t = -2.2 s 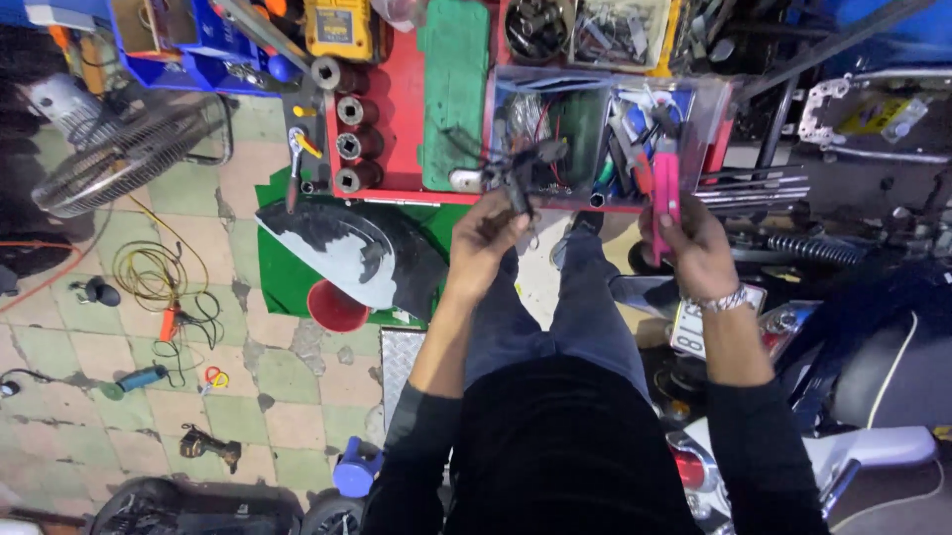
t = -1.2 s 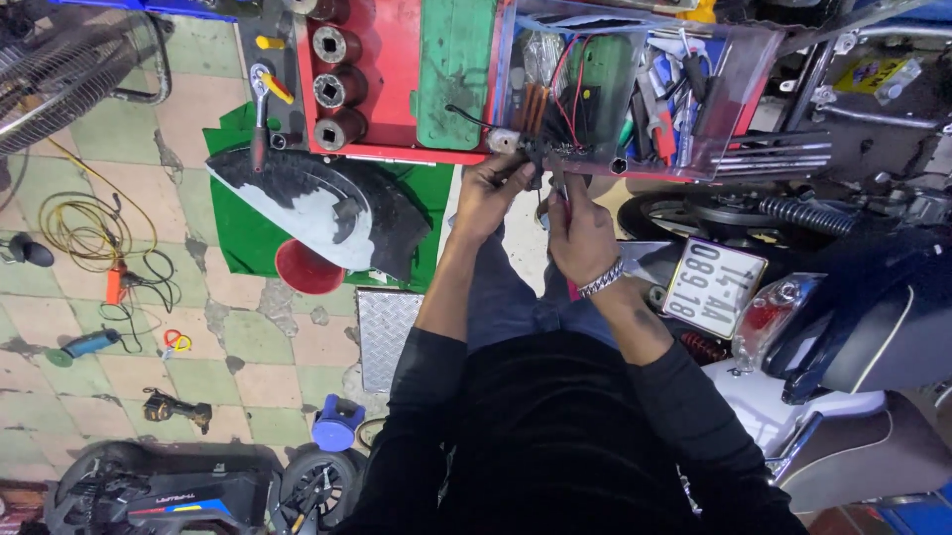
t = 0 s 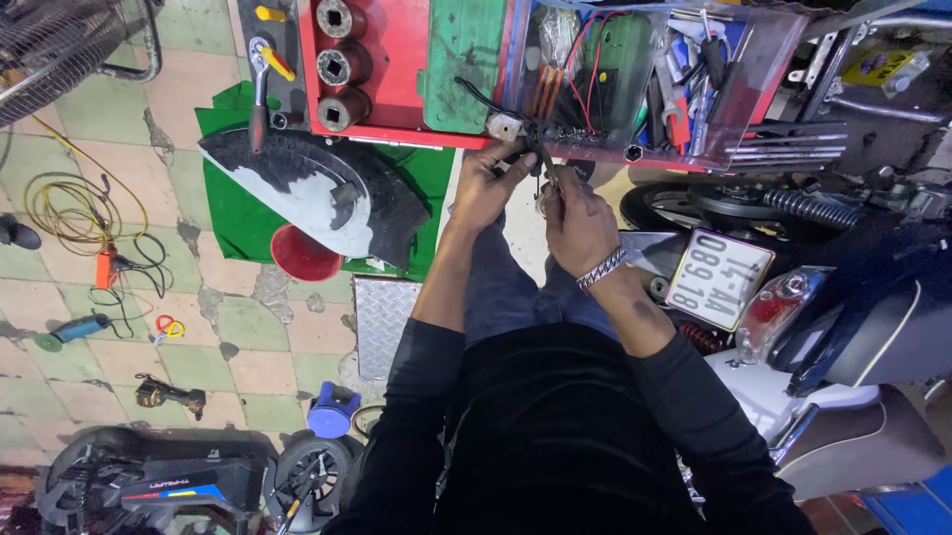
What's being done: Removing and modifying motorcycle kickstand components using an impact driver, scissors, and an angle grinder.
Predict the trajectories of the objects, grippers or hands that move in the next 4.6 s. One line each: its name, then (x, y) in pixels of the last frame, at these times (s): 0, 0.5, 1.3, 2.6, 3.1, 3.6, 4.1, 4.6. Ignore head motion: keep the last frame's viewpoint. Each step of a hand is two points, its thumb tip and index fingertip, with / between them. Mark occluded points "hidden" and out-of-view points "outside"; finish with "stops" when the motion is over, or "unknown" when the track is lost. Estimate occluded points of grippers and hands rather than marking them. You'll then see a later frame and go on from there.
left hand: (536, 157)/(536, 142) (530, 149)/(533, 165) (532, 143)/(534, 156) stops
right hand: (551, 192)/(554, 173) (550, 192)/(553, 178) (551, 207)/(551, 195) (546, 186)/(550, 179) (546, 195)/(554, 186) (545, 199)/(552, 197) (552, 184)/(555, 182) (547, 178)/(550, 182)

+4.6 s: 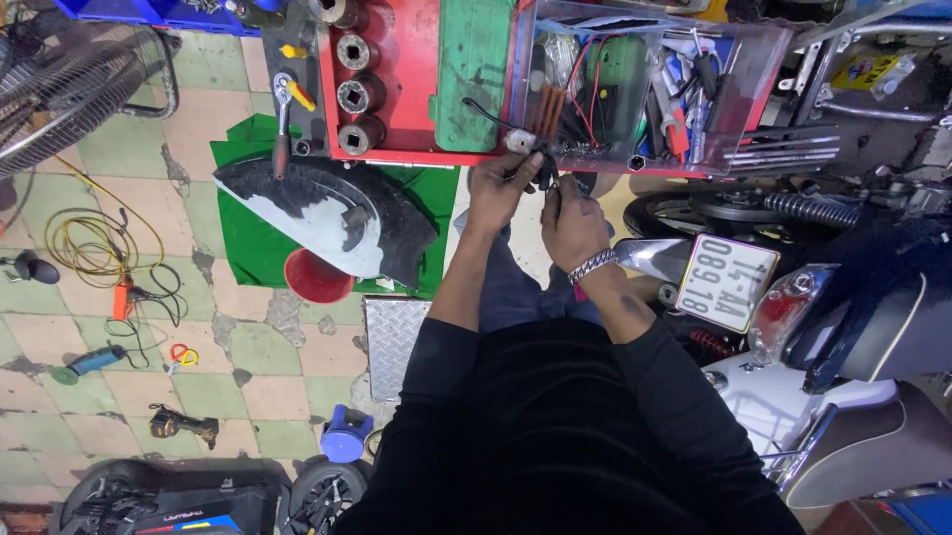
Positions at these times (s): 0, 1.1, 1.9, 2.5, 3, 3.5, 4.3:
black metal kickstand: (530, 150) (530, 150) (516, 158) (518, 157) (513, 166) (514, 160) (521, 148)
pink utility knife: (556, 186) (569, 208) (558, 196) (560, 200) (566, 212) (558, 196) (562, 218)
left hand: (539, 156)/(542, 163) (545, 155)/(543, 160) (516, 170)/(518, 181) (521, 176)/(524, 169) (520, 182)/(514, 171) (529, 183)/(534, 179) (526, 168)/(532, 174)
right hand: (553, 189)/(556, 193) (541, 186)/(547, 184) (532, 197)/(545, 195) (533, 198)/(542, 197) (532, 201)/(542, 207) (530, 182)/(549, 197) (541, 170)/(541, 199)

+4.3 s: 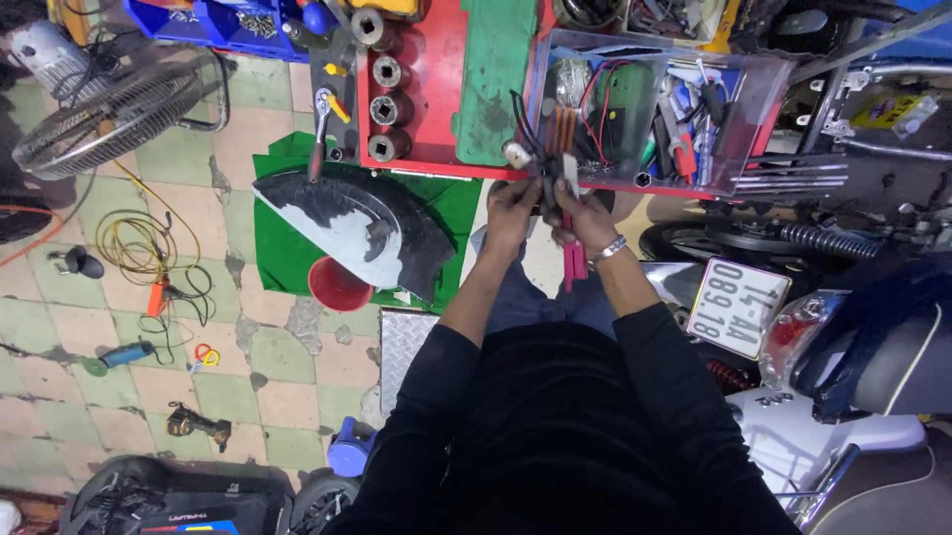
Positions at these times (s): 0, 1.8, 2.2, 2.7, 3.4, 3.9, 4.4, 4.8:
black metal kickstand: (535, 160) (389, 429) outside outside outside (198, 412) stops
pink utility knife: (571, 226) hidden outside outside (80, 490) (190, 386) (188, 398) (188, 398)
small metal spring: hidden hidden outside outside (75, 504) (140, 442) (180, 404) (180, 404)
blue angle grinder with green disc: (122, 357) (122, 357) (122, 357) (122, 357) (122, 357) (122, 357) (139, 330) (134, 356)
left hand: (540, 180)/(546, 186) (403, 393)/(387, 381) outside outside (128, 529)/(133, 528) (218, 403)/(221, 406) (220, 400)/(218, 405) (209, 354)/(199, 353)

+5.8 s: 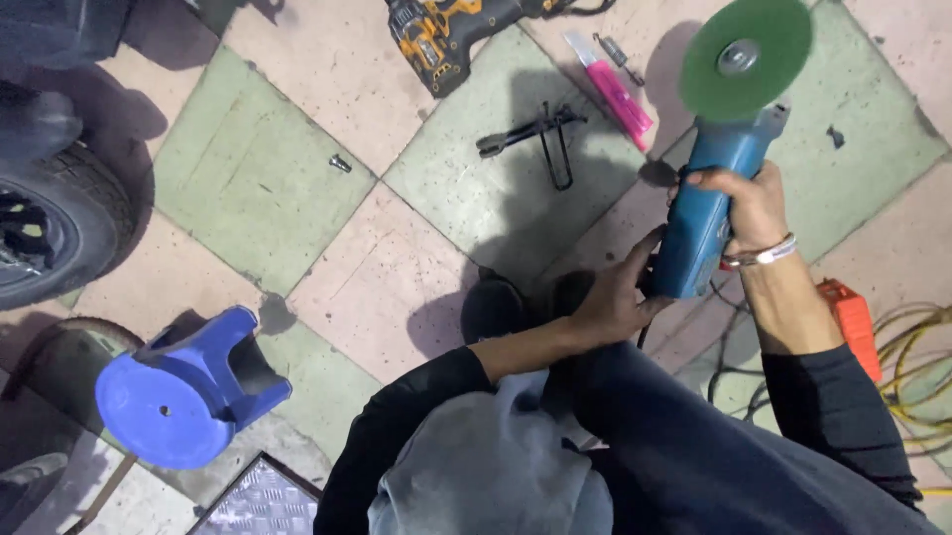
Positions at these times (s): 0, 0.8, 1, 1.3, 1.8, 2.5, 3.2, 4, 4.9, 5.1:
black metal kickstand: (535, 131) (578, 172) (578, 172) (577, 175) (575, 175) (573, 172) (574, 179) (581, 177) (580, 181) (579, 185)
blue angle grinder with green disc: (721, 171) (684, 240) (683, 238) (680, 238) (680, 238) (682, 236) (680, 227) (698, 247) (681, 255) (679, 253)
left hand: (679, 300)/(663, 230) (574, 192)/(571, 175) (572, 189)/(571, 176) (573, 191)/(567, 183) (573, 193)/(564, 187) (573, 195)/(568, 187) (577, 198)/(574, 185) (570, 188)/(567, 176) (574, 202)/(574, 186) (573, 205)/(575, 190)
right hand: (693, 185)/(697, 172) (662, 276)/(688, 236) (660, 277)/(686, 240) (658, 274)/(687, 244) (659, 273)/(684, 238) (667, 274)/(689, 243) (666, 265)/(684, 239) (678, 284)/(704, 252) (660, 288)/(692, 260) (660, 287)/(689, 257)

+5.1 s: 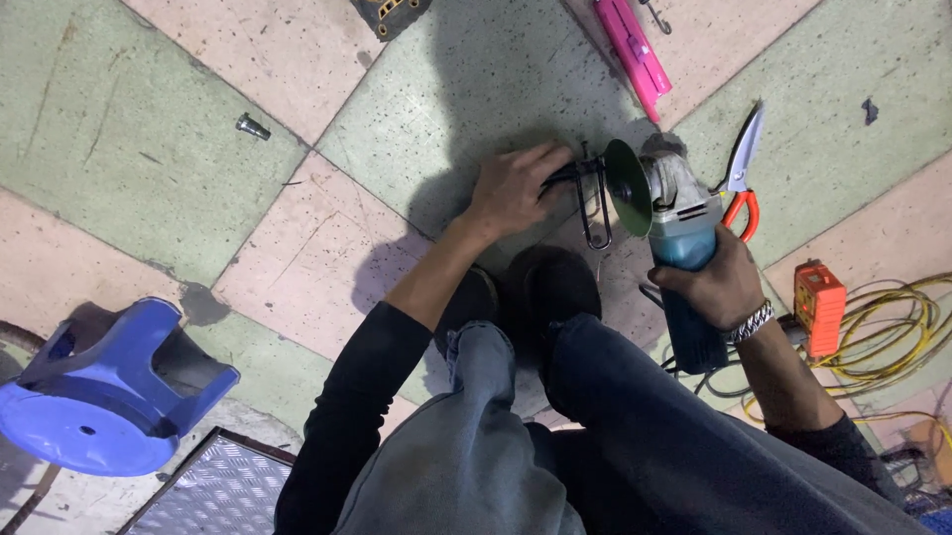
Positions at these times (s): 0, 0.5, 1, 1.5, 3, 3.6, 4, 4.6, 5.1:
left hand: (567, 183)/(570, 162) (570, 185)/(575, 159) (573, 186)/(574, 164) (571, 188)/(573, 164) (568, 176)/(557, 169) (570, 176)/(557, 170) (568, 176)/(554, 172) (572, 177)/(554, 174) (577, 181)/(566, 170)

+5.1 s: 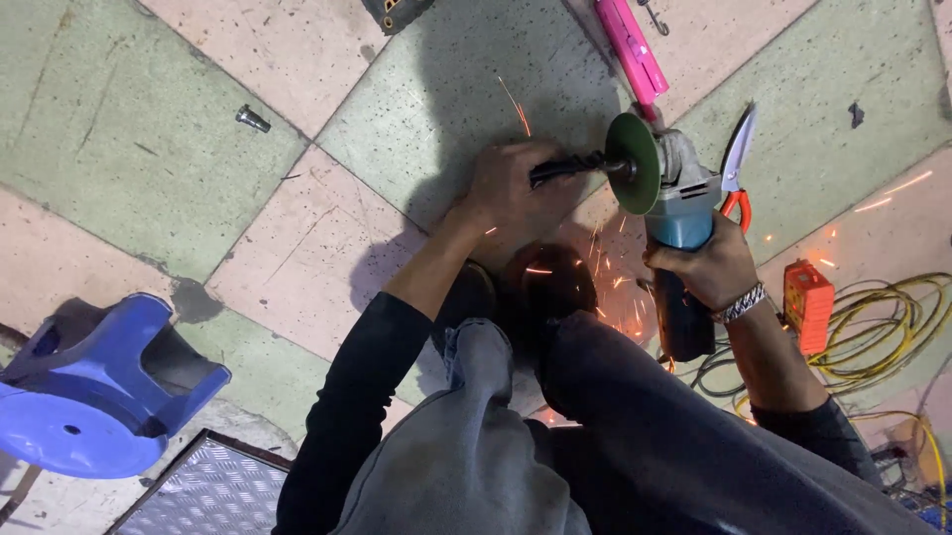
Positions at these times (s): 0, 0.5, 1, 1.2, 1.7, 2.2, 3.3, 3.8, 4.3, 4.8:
black metal kickstand: (573, 166) (572, 166) (573, 165) (574, 161) (581, 159) (579, 159) (576, 164) (579, 164) (583, 150) (591, 155)
blue angle grinder with green disc: (680, 227) (680, 223) (680, 228) (680, 229) (690, 235) (682, 229) (679, 225) (680, 226) (694, 240) (710, 241)
left hand: (574, 177)/(564, 166) (570, 174)/(570, 159) (573, 175)/(571, 161) (571, 176)/(569, 157) (573, 165)/(555, 170) (570, 165)/(551, 171) (570, 178)/(558, 171) (573, 175)/(560, 171) (572, 168)/(554, 161) (574, 168)/(572, 149)
right hand: (646, 257)/(675, 229) (632, 252)/(661, 222) (645, 259)/(671, 230) (650, 263)/(675, 232) (657, 269)/(688, 230) (648, 258)/(682, 220) (651, 259)/(673, 228) (646, 257)/(665, 231) (659, 274)/(690, 237) (663, 278)/(698, 234)

